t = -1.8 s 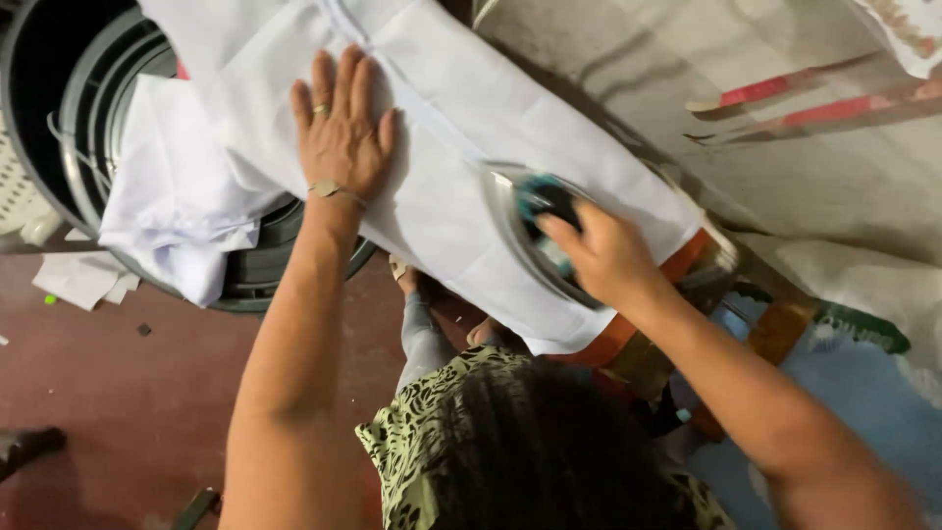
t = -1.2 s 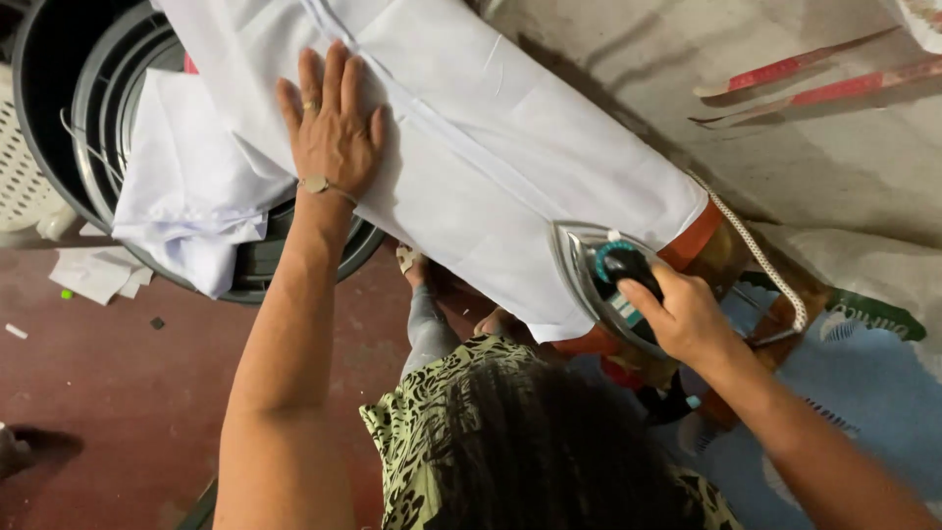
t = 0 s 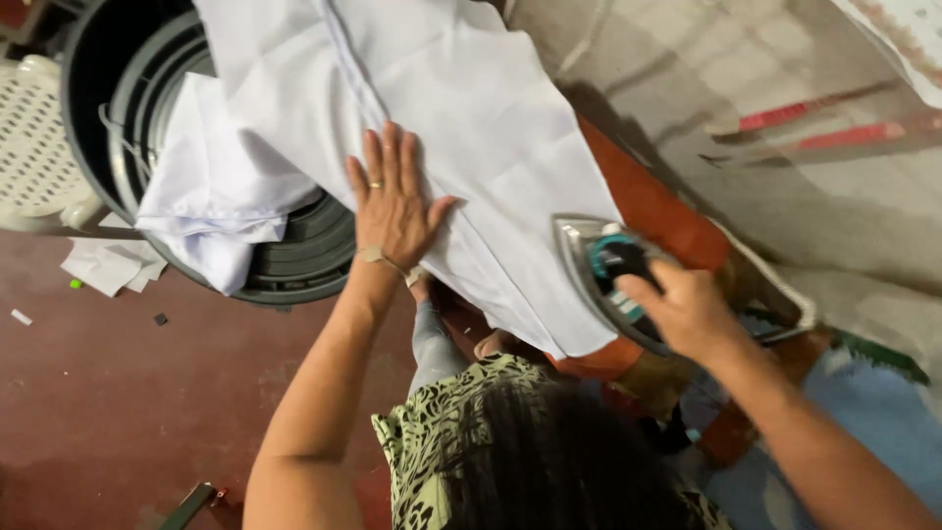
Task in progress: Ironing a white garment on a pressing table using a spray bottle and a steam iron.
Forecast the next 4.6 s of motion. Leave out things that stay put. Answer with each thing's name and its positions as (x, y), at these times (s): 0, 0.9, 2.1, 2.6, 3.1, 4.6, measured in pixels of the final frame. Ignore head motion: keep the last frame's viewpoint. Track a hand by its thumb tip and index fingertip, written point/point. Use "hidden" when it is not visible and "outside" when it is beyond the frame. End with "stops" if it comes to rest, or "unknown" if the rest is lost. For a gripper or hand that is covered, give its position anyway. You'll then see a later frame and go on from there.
steam iron with teal dial: (621, 280) (587, 271) (555, 179) (603, 322) (576, 289) (553, 136)
left hand: (461, 197)/(408, 135) (464, 211)/(412, 139) (465, 107)/(465, 75) (483, 90)/(432, 98) unknown
right hand: (623, 277)/(655, 296) (592, 262)/(603, 290) (570, 153)/(576, 108) (607, 333)/(613, 285) (571, 301)/(576, 248) (566, 79)/(578, 30)

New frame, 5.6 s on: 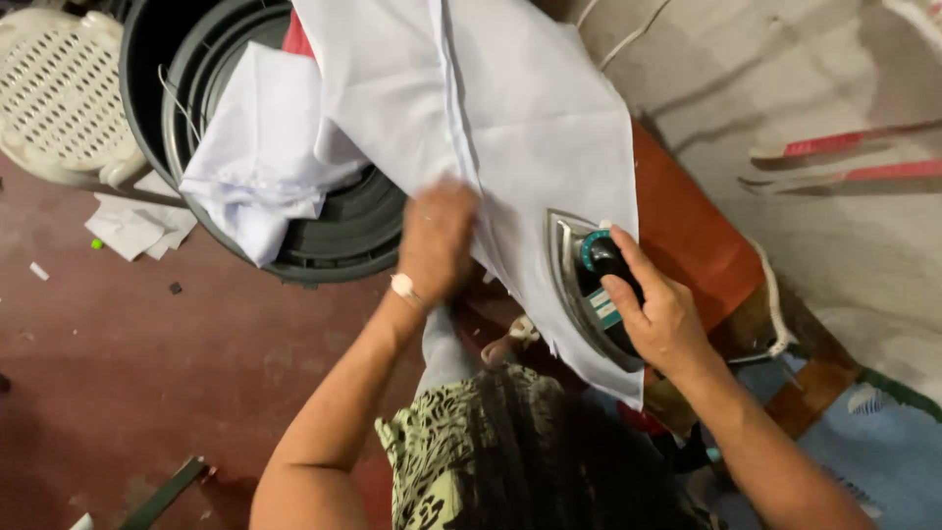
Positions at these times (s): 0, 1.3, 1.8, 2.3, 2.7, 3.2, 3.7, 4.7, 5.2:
steam iron with teal dial: (601, 287) (584, 117) (511, 144) (739, 294) (754, 378) (648, 300) (587, 203) (564, 184) (575, 195)
white garment with long seam: (493, 155) (493, 155) (451, 139) (480, 179) (505, 182) (512, 184) (512, 184) (512, 184) (506, 175)
left hand: (483, 223)/(486, 200) (481, 182)/(467, 124) (439, 158)/(442, 111) (571, 326)/(607, 274) (663, 224)/(684, 177) (458, 62)/(407, 2) (459, 55)/outside (467, 87)/(493, 51) outside
right hand: (607, 278)/(614, 228) (597, 91)/(614, 46) (519, 116)/(533, 61) (778, 255)/(792, 217) (779, 374)/(790, 326) (658, 298)/(662, 250) (601, 199)/(607, 149) (583, 174)/(592, 126) (583, 188)/(593, 140)

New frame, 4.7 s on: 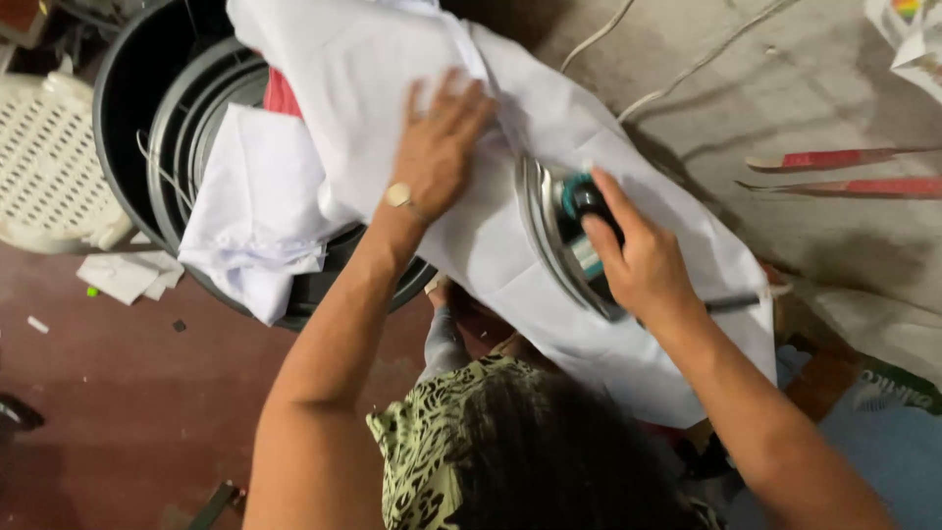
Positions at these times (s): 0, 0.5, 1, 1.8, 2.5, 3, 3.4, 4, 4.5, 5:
steam iron with teal dial: (574, 236) (586, 248) (554, 218) (576, 232) (607, 251) (605, 260) (695, 377) (668, 358) (675, 355) (643, 306)
white garment with long seam: (508, 191) (504, 196) (496, 196) (506, 200) (551, 227) (565, 248) (617, 296) (538, 236) (519, 220) (531, 214)
left hand: (461, 130)/(485, 92) (314, 22)/(250, 5) (277, 76)/(275, 116) (294, 82)/(274, 78) (611, 217)/(610, 233) (606, 239)/(616, 235) (719, 375)/(719, 368) (351, 48)/(313, 36) (262, 128)/(245, 136) (526, 221)/(538, 204)
right hand: (593, 226)/(597, 174) (594, 242)/(599, 191) (566, 201)/(572, 148) (581, 215)/(586, 163) (712, 391)/(707, 409) (712, 399)/(725, 425) (831, 440)/(830, 447) (668, 342)/(698, 376) (683, 350)/(714, 379) (647, 292)/(670, 322)

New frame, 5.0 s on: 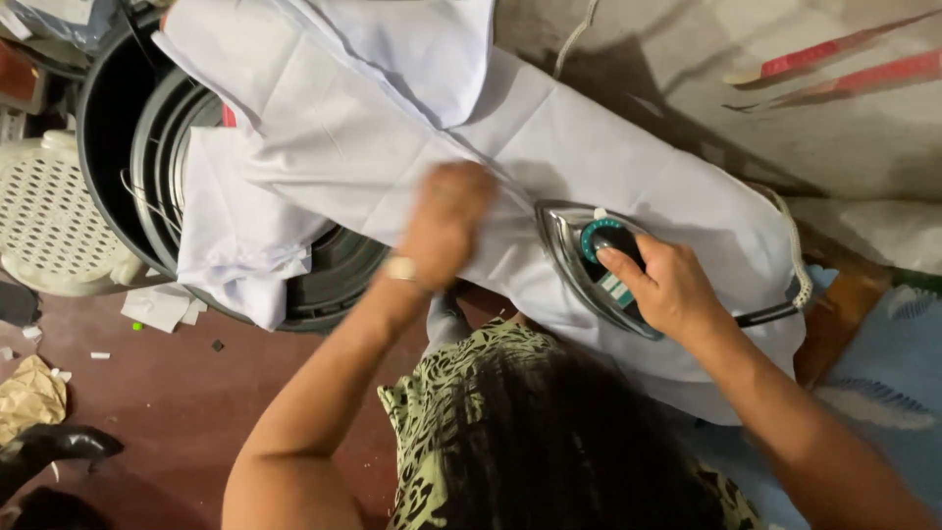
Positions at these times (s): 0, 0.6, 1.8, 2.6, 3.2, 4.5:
steam iron with teal dial: (603, 265) (593, 258) (553, 233) (511, 216) (572, 262) (435, 171)
left hand: (472, 198)/(481, 179) (500, 223)/(500, 185) (473, 205)/(471, 167) (430, 175)/(421, 125) (430, 192)/(420, 139) (379, 152)/(363, 100)
right hand: (603, 250)/(636, 277) (585, 247)/(619, 266) (542, 223)/(584, 239) (503, 201)/(543, 223) (580, 242)/(613, 281) (420, 147)/(468, 174)

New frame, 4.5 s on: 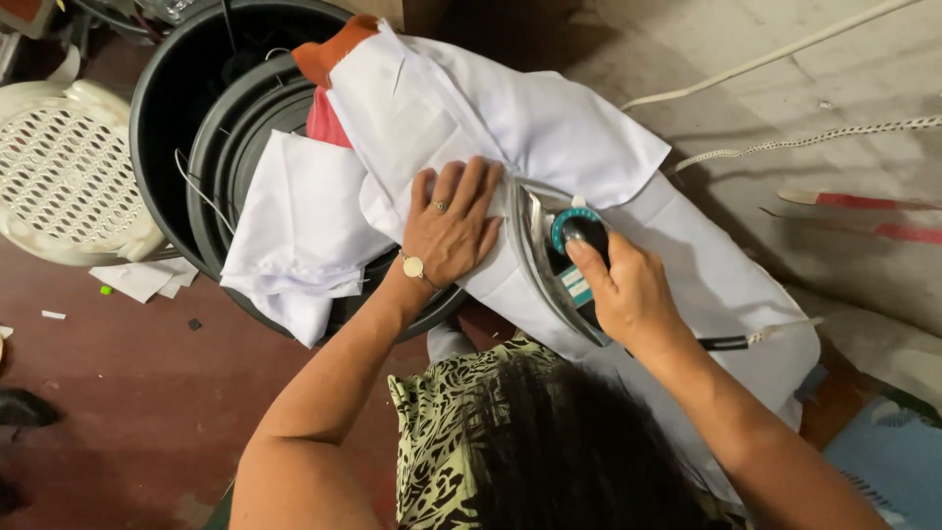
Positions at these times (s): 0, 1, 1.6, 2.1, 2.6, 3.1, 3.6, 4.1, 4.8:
steam iron with teal dial: (567, 258) (556, 235) (558, 236) (526, 212) (527, 218) (564, 260) (665, 355) (683, 386) (658, 361)
white garment with long seam: (581, 243) (581, 243) (581, 243) (581, 243) (581, 243) (574, 274) (618, 308) (678, 362) (646, 324)
left hand: (502, 218)/(501, 168) (481, 166)/(486, 117) (489, 134)/(467, 108) (429, 114)/(416, 57) (436, 127)/(430, 77) (574, 218)/(566, 233) (680, 335)/(677, 340) (577, 252)/(581, 232) (493, 203)/(492, 204)
right hand: (567, 238)/(593, 263) (563, 215)/(588, 244) (564, 218)/(586, 245) (528, 171)/(553, 202) (528, 189)/(548, 200) (658, 385)/(673, 375) (747, 445)/(759, 456) (701, 411)/(722, 387) (664, 372)/(688, 384)

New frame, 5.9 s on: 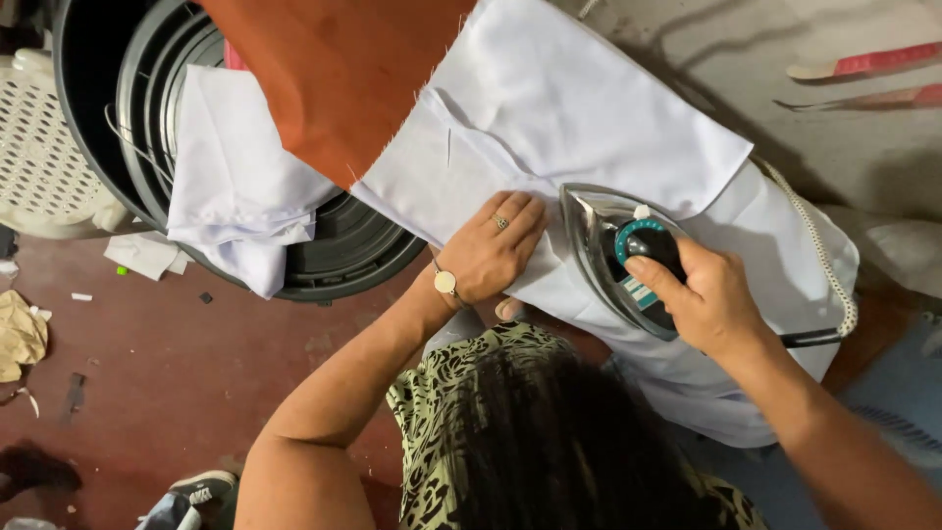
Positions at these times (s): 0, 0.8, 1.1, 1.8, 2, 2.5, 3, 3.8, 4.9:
steam iron with teal dial: (633, 258) (637, 262) (630, 264) (605, 239) (615, 252) (607, 250) (597, 245) (616, 248) (584, 238)
left hand: (540, 229)/(545, 218) (533, 229)/(552, 204) (528, 222)/(541, 200) (520, 200)/(531, 170) (514, 211)/(517, 171) (480, 211)/(450, 145) (495, 200)/(509, 172) (500, 205)/(515, 166) (454, 129)/(440, 105)
right hand: (632, 255)/(668, 289) (638, 259)/(674, 292) (632, 262)/(671, 286) (589, 238)/(632, 256) (610, 251)/(647, 267) (594, 251)/(633, 263) (582, 247)/(621, 260) (609, 243)/(652, 269) (574, 239)/(602, 241)

